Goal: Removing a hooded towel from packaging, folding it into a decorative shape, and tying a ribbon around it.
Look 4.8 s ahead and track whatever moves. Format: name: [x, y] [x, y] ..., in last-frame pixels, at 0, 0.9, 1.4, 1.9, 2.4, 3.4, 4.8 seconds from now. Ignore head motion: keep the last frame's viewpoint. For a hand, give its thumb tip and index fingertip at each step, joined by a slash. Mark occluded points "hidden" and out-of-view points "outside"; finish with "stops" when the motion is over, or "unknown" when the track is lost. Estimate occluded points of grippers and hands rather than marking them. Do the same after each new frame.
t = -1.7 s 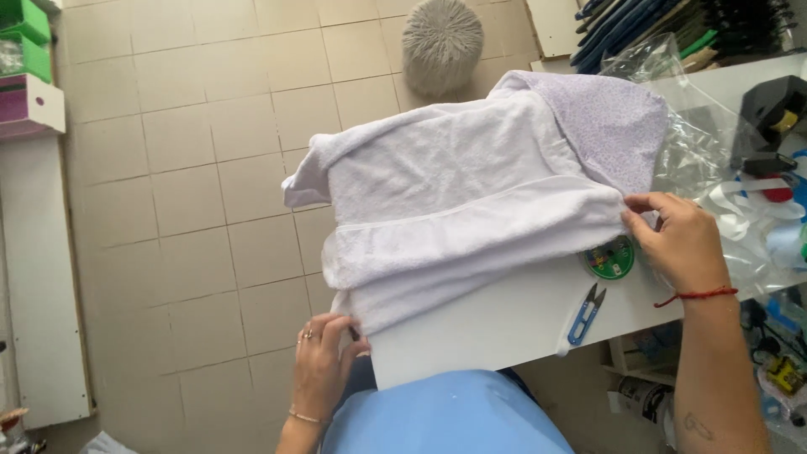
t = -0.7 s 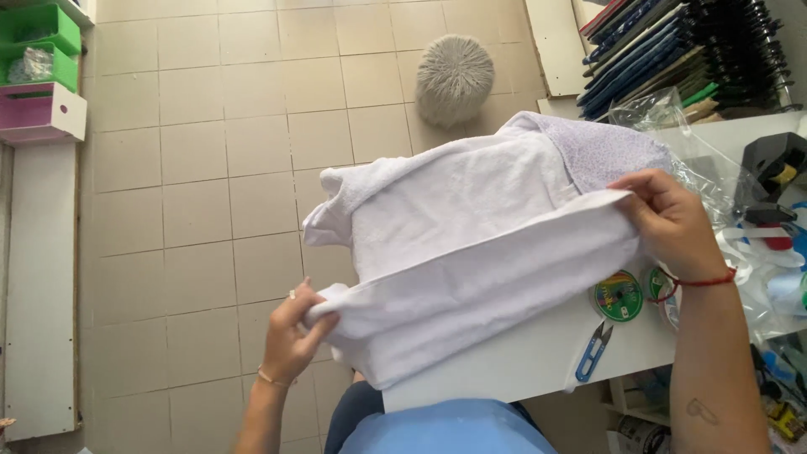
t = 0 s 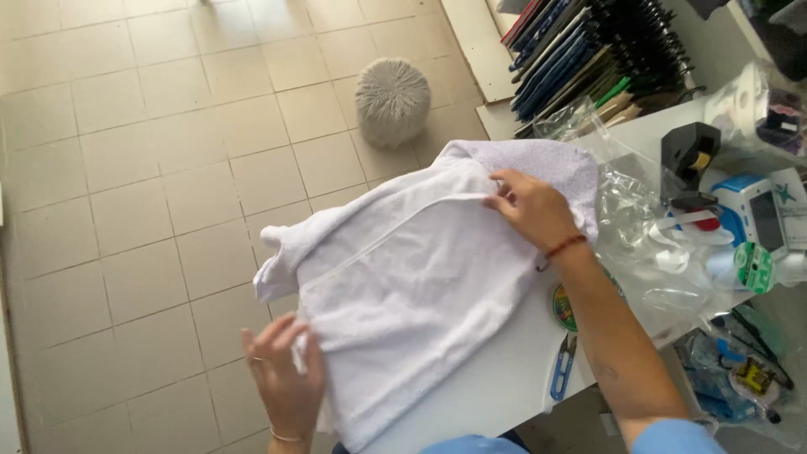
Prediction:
white hooded towel with lilac hood: [422, 277] [421, 276] [432, 275] [404, 256] [425, 298] [451, 283] [453, 288]
left hand: [310, 334]/[305, 328] [303, 320]/[307, 310] [291, 290]/[281, 247] [209, 350]/[191, 341] outside [336, 424]/[324, 410] outside
right hand: [493, 197]/[499, 177] [530, 188]/[529, 172] [435, 150]/[438, 145] [551, 133]/[545, 127] [565, 213]/[555, 212] [510, 279]/[510, 284] [570, 277]/[531, 265]

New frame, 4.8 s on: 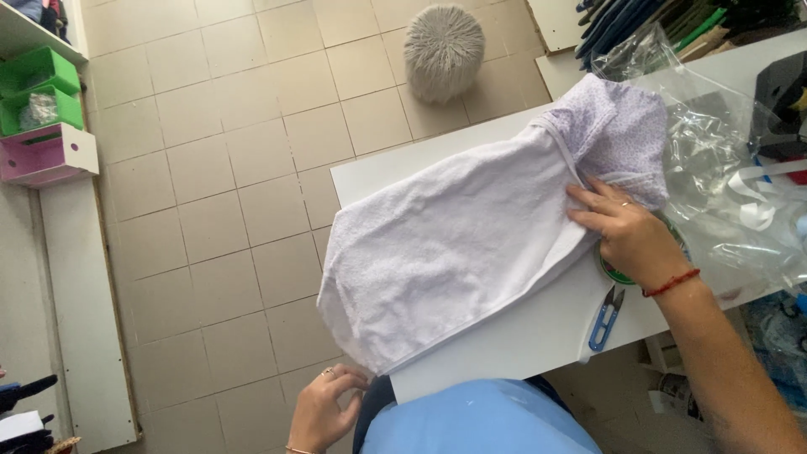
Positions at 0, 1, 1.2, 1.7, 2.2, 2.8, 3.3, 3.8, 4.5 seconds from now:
white hooded towel with lilac hood: [485, 233] [509, 198] [515, 193] [548, 194] [556, 196] [522, 203] [492, 232] [415, 275] [527, 234]
left hand: [352, 387]/[362, 382] [544, 109]/[534, 102] [547, 106]/[551, 103] [609, 130]/[626, 87] [600, 95]/[598, 73] [298, 281]/[284, 281] [337, 331]/[352, 321] [272, 406]/[217, 389] [429, 276]/[434, 267]
right hand: [616, 228]/[572, 214] [491, 226]/[522, 181] [497, 220]/[529, 175] [637, 190]/[670, 165] [660, 236]/[647, 218] [485, 279]/[481, 264] [508, 286]/[520, 280] [462, 311]/[455, 289] [574, 246]/[567, 192]

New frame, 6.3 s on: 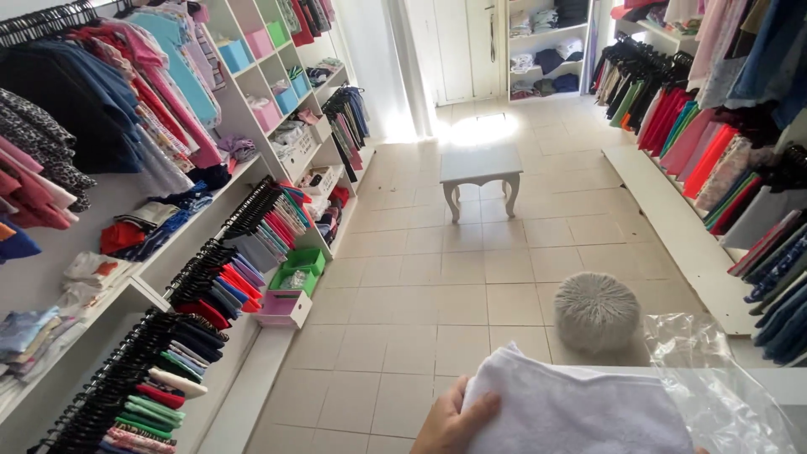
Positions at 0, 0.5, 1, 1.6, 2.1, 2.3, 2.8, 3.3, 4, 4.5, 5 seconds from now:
white hooded towel with lilac hood: [580, 410] [559, 419] [544, 425] outside outside outside outside outside [574, 443] [564, 453] outside

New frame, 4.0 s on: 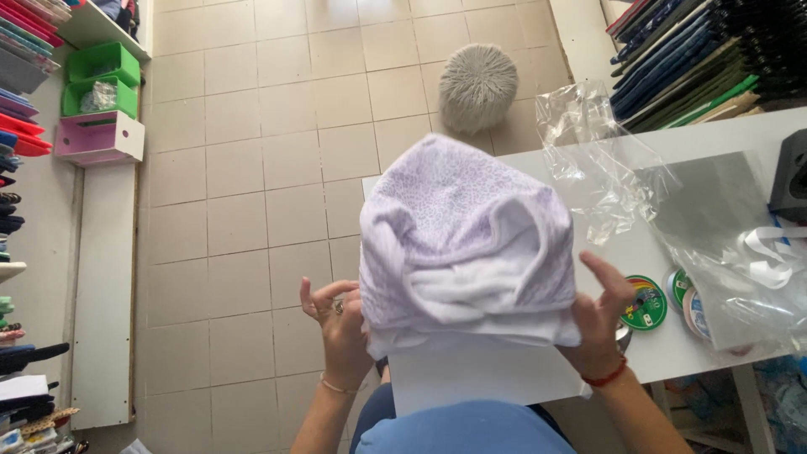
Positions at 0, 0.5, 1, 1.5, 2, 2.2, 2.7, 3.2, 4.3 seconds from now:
white hooded towel with lilac hood: [467, 252] [458, 276] [474, 271] [480, 280] [485, 283] [492, 304] [485, 310] [474, 298] [464, 298]
left hand: [376, 311]/[369, 317] [368, 309]/[369, 298] [378, 337]/[367, 345] [376, 355]/[379, 349] [411, 329]/[400, 316] [399, 343]/[389, 343] [374, 325]/[378, 339] [387, 339]/[364, 327] [403, 329]/[380, 337]
right hand: [534, 298]/[567, 294] [561, 305]/[571, 280] [595, 326]/[587, 314] [582, 347]/[587, 343] [571, 317]/[558, 295] [599, 316]/[573, 297] [596, 324]/[584, 324] [583, 333]/[589, 313] [554, 343]/[557, 335]

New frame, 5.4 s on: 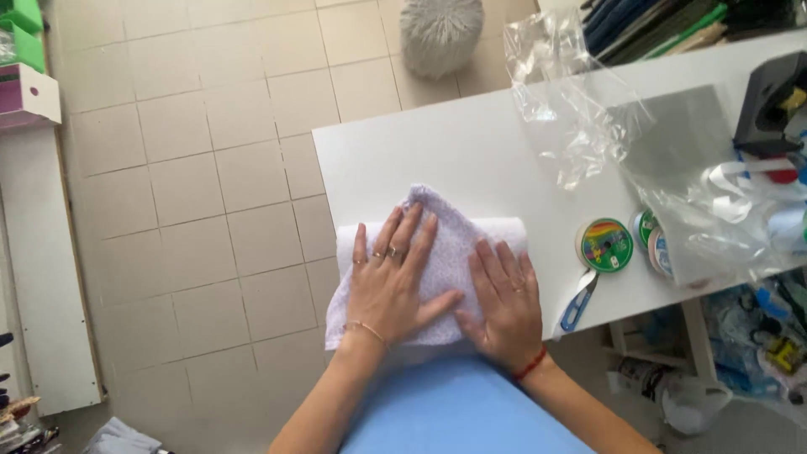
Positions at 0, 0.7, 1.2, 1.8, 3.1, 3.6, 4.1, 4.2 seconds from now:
white hooded towel with lilac hood: [435, 265] [447, 274] [458, 276] [435, 273] [444, 283] [474, 290] stops
left hand: [461, 294]/[435, 220] [436, 188]/[415, 183] [444, 191]/[440, 182] [393, 326]/[361, 275] [374, 318]/[362, 295] [432, 328]/[416, 282] [485, 317]/[468, 262] [493, 318]/[474, 261]
right hand: [452, 313]/[467, 258] [411, 353]/[390, 328] [410, 358]/[385, 338] [493, 284]/[488, 244] [521, 292]/[532, 264] [534, 285]/[532, 248] [481, 286]/[479, 244] [518, 298]/[513, 257]

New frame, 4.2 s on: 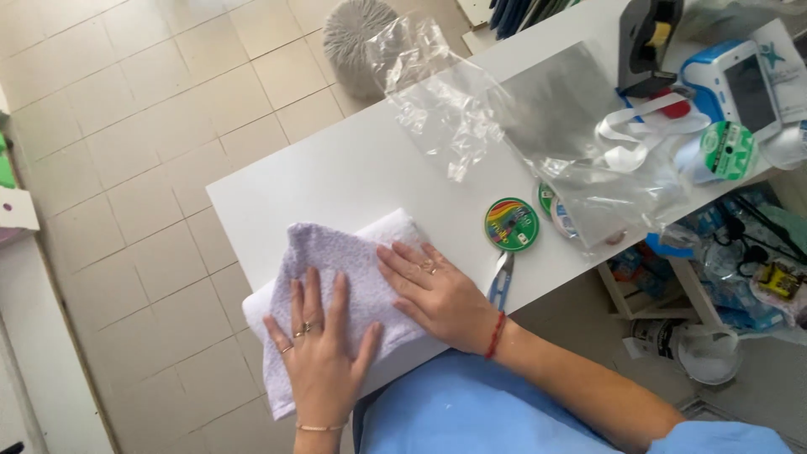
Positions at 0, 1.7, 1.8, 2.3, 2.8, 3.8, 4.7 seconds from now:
green ribbon spool with rainbow label: [511, 224] [538, 149] [562, 146] [498, 197] stops
white ribbon attached to rainbow-label spool: [501, 264] [405, 265] [381, 291] [305, 306] [340, 244] [343, 200] [448, 208]
loose white satin ribbon: [630, 136] [630, 136] [630, 136] [630, 136] [630, 136] [630, 136] [600, 156]
left hand: [379, 326]/[342, 277] [223, 444]/[239, 350] outside [130, 413]/[130, 392] [250, 311]/[226, 277] [237, 279]/[240, 282] [400, 315]/[406, 278]
right hand: [393, 302]/[377, 264] [545, 175]/[524, 155] [559, 171]/[591, 103] [491, 222]/[483, 183] [334, 300]/[307, 262] [402, 214]/[413, 196] [658, 120]/[646, 130]

